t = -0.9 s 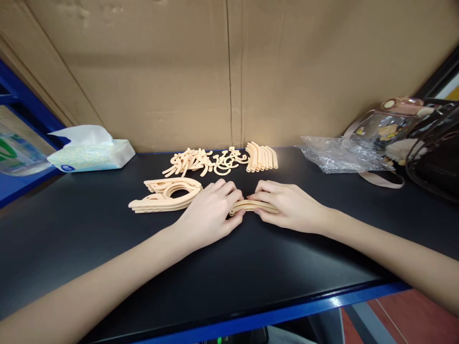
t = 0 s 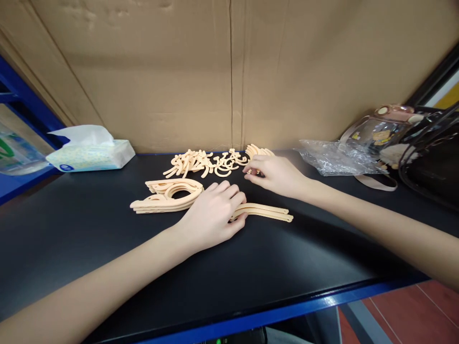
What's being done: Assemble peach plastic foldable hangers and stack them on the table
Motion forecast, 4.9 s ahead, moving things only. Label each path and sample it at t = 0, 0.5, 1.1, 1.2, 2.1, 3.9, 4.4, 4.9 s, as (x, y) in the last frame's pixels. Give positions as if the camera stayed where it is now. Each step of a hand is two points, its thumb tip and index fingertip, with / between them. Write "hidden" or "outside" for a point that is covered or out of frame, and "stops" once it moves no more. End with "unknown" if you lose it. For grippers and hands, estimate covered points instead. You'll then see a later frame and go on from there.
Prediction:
peach hanger hook: hidden hidden (236, 151) (236, 149) (264, 192) stops
small peach hanger clip: hidden hidden hidden hidden hidden hidden (189, 147) (232, 186)
small peach hanger clip: hidden hidden hidden hidden hidden hidden (195, 144) (237, 178)
left hand: (245, 211)/(241, 210) (244, 212)/(240, 211) (244, 212)/(240, 212) (244, 212)/(240, 212) (241, 212)/(236, 212) (188, 168)/(177, 175) (194, 161)/(185, 167) (225, 194)/(216, 199)
right hand: (247, 175)/(246, 175) (228, 165)/(230, 169) (234, 149)/(242, 155) (237, 148)/(245, 155) (267, 201)/(276, 201) (271, 186)/(281, 190) stops

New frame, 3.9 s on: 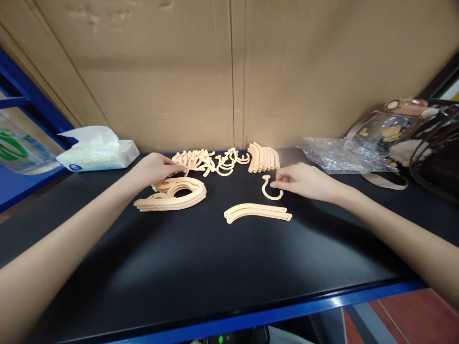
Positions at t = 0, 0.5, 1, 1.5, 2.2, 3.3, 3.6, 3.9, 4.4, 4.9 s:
peach curved hanger arm: (257, 212) (257, 212) (257, 212) (257, 212) (257, 212) (257, 212) (257, 212) (258, 212) (261, 216) (253, 220)
peach hanger hook: (268, 194) (267, 193) (267, 193) (267, 193) (267, 193) (267, 193) (267, 193) (268, 194) (272, 195) (272, 169)
small peach hanger clip: hidden (190, 146) (233, 184) (235, 184) (238, 184) stops
small peach hanger clip: hidden (196, 143) (238, 177) (240, 177) (245, 179) stops
left hand: (189, 167)/(179, 173) (195, 160)/(186, 165) (226, 193)/(217, 198) (227, 191)/(222, 196) (232, 196)/(239, 192) (233, 194)/(235, 191) (243, 207)/(237, 206) (242, 218)/(232, 218) (243, 220)/(233, 219) (251, 185)/(248, 190)
right hand: (272, 185)/(283, 189) (273, 186)/(284, 188) (272, 187)/(283, 189) (272, 186)/(283, 188) (272, 187)/(284, 189) (276, 178)/(266, 177) (276, 181)/(265, 181) (275, 182)/(273, 185) (281, 181)/(276, 184) (265, 181)/(265, 181)

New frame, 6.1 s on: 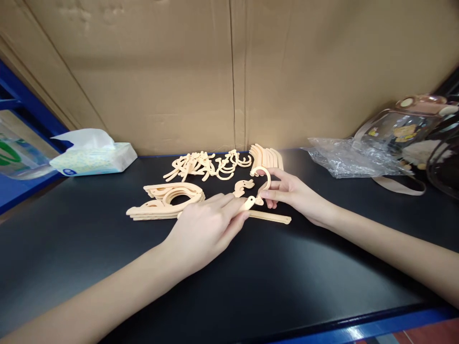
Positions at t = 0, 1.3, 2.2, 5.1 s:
peach curved hanger arm: (237, 209) (224, 209) (220, 207) (211, 215)
left hand: (244, 212)/(238, 219) (250, 218)/(251, 211) (249, 214)/(247, 208) (237, 212)/(246, 200)
right hand: (258, 195)/(254, 175) (260, 201)/(250, 179) (257, 199)/(261, 176) (282, 292)/(314, 301)

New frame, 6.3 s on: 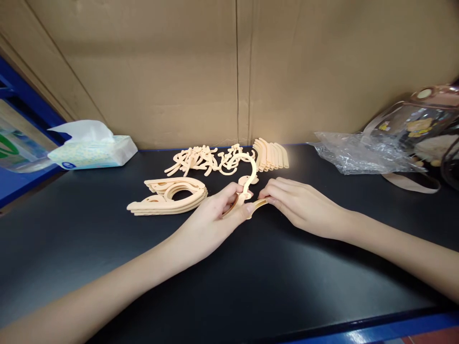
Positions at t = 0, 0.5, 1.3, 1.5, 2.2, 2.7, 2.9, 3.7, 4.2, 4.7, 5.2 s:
peach curved hanger arm: (231, 209) (230, 211) (230, 220) (228, 223) (222, 232) (223, 237) (219, 235) (227, 234) (212, 227) stops
peach curved hanger arm: (264, 202) (267, 204) (276, 204) (275, 208) (274, 205) (273, 210) (273, 212) (276, 215) (277, 204) (270, 199) (270, 191)
peach hanger hook: (253, 168) (254, 168) (250, 174) (248, 177) (253, 180) (256, 186) (252, 184) (257, 185) (266, 196) (265, 196) (263, 193)
left hand: (255, 204)/(248, 208) (253, 204)/(248, 210) (252, 196)/(248, 212) (250, 195)/(252, 207) (254, 202)/(258, 208) (257, 210)/(256, 215) (253, 207)/(253, 213) (257, 212)/(256, 218) (260, 229)/(244, 231) stops
right hand: (270, 201)/(264, 206) (265, 211)/(264, 208) (265, 211)/(279, 216) (266, 215)/(272, 219) (265, 214)/(259, 206) (263, 217)/(263, 210) (263, 222)/(260, 211) (263, 225)/(266, 218) (262, 232)/(265, 196) (265, 230)/(253, 184) (265, 212)/(264, 207)

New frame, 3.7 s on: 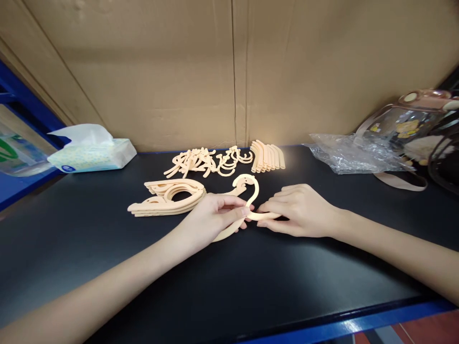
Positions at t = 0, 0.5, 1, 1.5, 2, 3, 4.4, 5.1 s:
peach curved hanger arm: (226, 232) (212, 227) (211, 225) (212, 224) (240, 227) (275, 217) (283, 206) (285, 198)
peach curved hanger arm: (273, 214) (274, 203) (268, 198) (267, 191) (269, 183) (275, 181) (281, 178) (288, 166)
peach hanger hook: (255, 185) (264, 195) (262, 195) (260, 193) (265, 185) (276, 186) (279, 182) (282, 174)
small peach hanger clip: (238, 189) (238, 189) (238, 189) (238, 189) (238, 189) (238, 189) (240, 193) (239, 200)
small peach hanger clip: hidden (246, 180) (246, 180) (246, 180) (246, 180) (246, 180) (248, 192) (246, 193)
left hand: (254, 210)/(253, 217) (258, 227)/(243, 230) (256, 227)/(246, 229) (258, 229)/(245, 228) (256, 232)/(254, 223) (253, 222)/(252, 219) (232, 211)/(243, 205) (213, 203)/(240, 187)
right hand: (261, 223)/(264, 217) (259, 230)/(262, 196) (262, 228)/(251, 185) (262, 210)/(261, 207) (271, 191)/(272, 195) (298, 184)/(279, 183) (274, 209)/(279, 214) (270, 203)/(273, 200)

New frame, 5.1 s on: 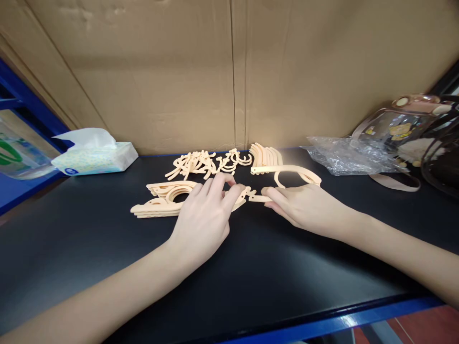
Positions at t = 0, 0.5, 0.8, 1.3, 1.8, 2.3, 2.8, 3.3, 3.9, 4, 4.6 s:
peach curved hanger arm: (283, 199) (281, 203) (279, 203) (280, 206) (279, 210) (280, 212) (280, 215) stops
peach curved hanger arm: (285, 168) (282, 169) (280, 171) (278, 170) (278, 173) (276, 176) (275, 182) (274, 180) (273, 187) (273, 186) (273, 183)
peach hanger hook: (280, 176) (275, 179) (274, 180) (272, 181) (274, 184) (272, 188) (270, 191) (270, 190) (269, 196) stops
small peach hanger clip: (239, 200) (239, 208) (237, 210) (243, 204) (244, 215) (245, 216) stops
left hand: (214, 203)/(240, 189) (249, 211)/(230, 213) (241, 208)/(226, 217) (241, 207)/(232, 224) (253, 224)/(238, 222) (251, 222)/(239, 210) (248, 222)/(231, 223) (250, 223)/(234, 224) (247, 223)/(232, 223) (247, 224)/(234, 224) (246, 224)/(232, 230)
right hand: (268, 203)/(272, 201) (267, 209)/(270, 206) (268, 209)/(266, 207) (266, 214)/(263, 209) (266, 218)/(267, 214) (266, 220)/(267, 216) (265, 223)/(267, 223) (266, 222)/(265, 220) (263, 225)/(266, 228) stops

